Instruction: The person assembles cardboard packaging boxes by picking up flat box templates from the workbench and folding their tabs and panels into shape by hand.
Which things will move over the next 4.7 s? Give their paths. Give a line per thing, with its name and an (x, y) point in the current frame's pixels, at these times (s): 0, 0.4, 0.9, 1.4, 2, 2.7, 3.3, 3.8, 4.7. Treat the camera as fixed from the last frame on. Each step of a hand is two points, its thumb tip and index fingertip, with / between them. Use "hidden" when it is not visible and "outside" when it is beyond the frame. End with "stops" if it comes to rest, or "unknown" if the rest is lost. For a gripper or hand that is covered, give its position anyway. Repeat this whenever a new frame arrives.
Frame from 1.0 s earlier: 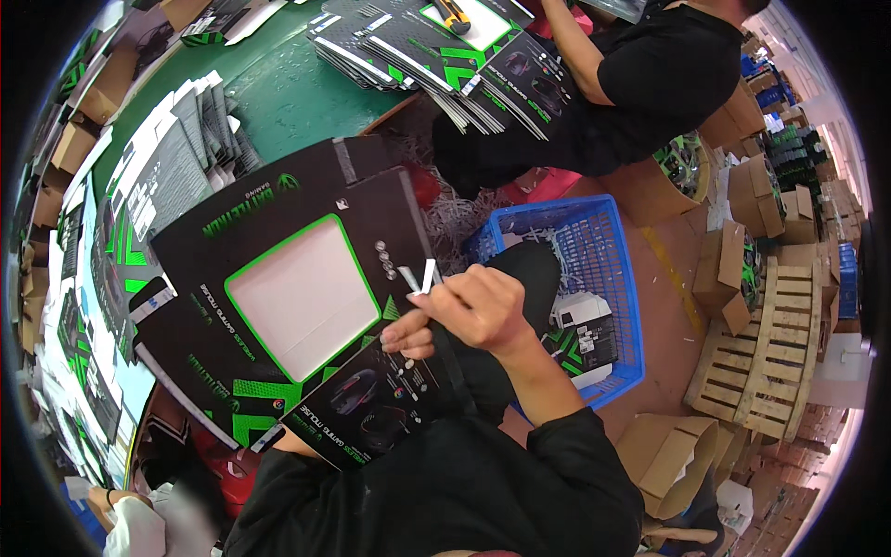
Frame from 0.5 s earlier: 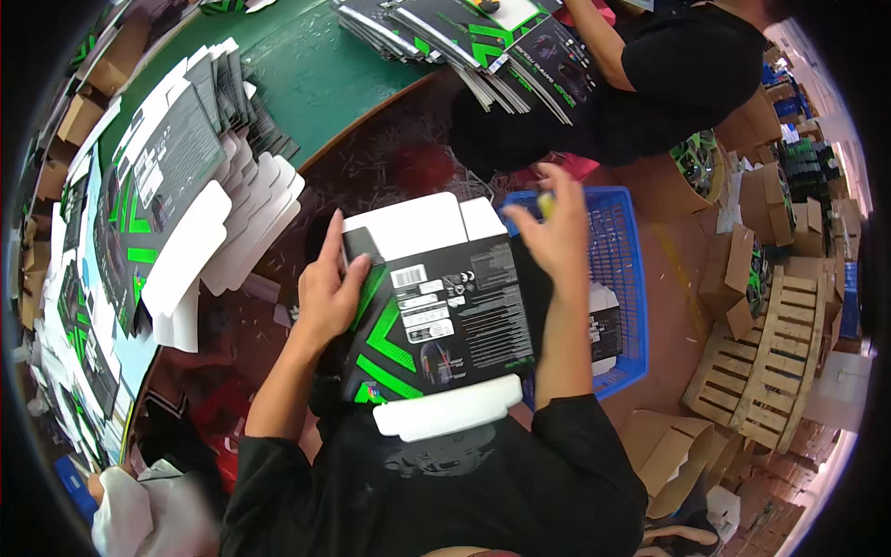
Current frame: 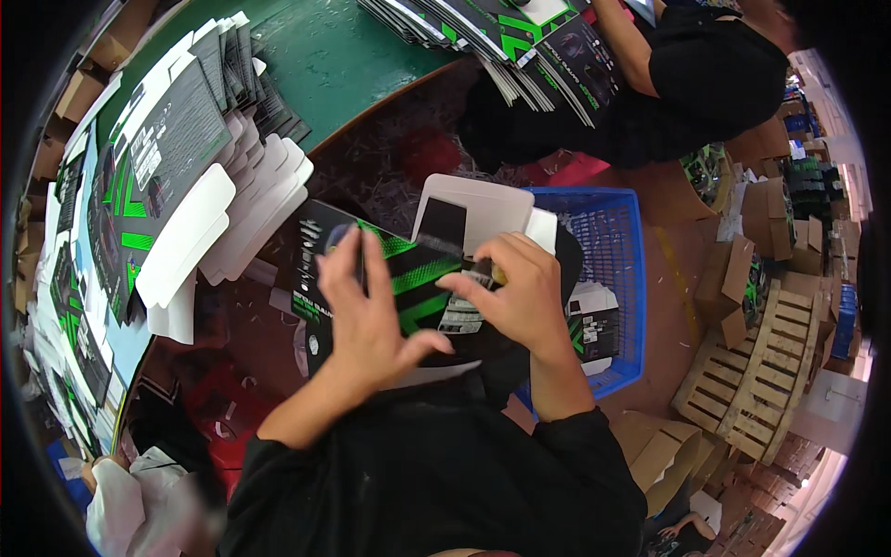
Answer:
black and green cardboard mouse box: (411, 285) (418, 277) (409, 298) (390, 304) (414, 300) (417, 300) (411, 310) stops
yellow utility knife: (497, 272) (558, 277) hidden hidden hidden (488, 261) (480, 272) hidden hidden
left hand: (455, 337)/(375, 235) (401, 317)/(374, 256) (380, 328)/(363, 280) (347, 329)/(348, 277) (369, 282)/(371, 259) (375, 258)/(375, 236) (361, 297)/(376, 282) (379, 313)/(376, 297) (377, 315)/(371, 305)
right hand: (446, 284)/(486, 267) (518, 240)/(542, 223) (491, 338)/(439, 284) (443, 293)/(459, 277) (447, 268)/(457, 269) (452, 259)/(452, 245) (455, 273)/(443, 260) (439, 314)/(433, 283) (424, 313)/(431, 293)

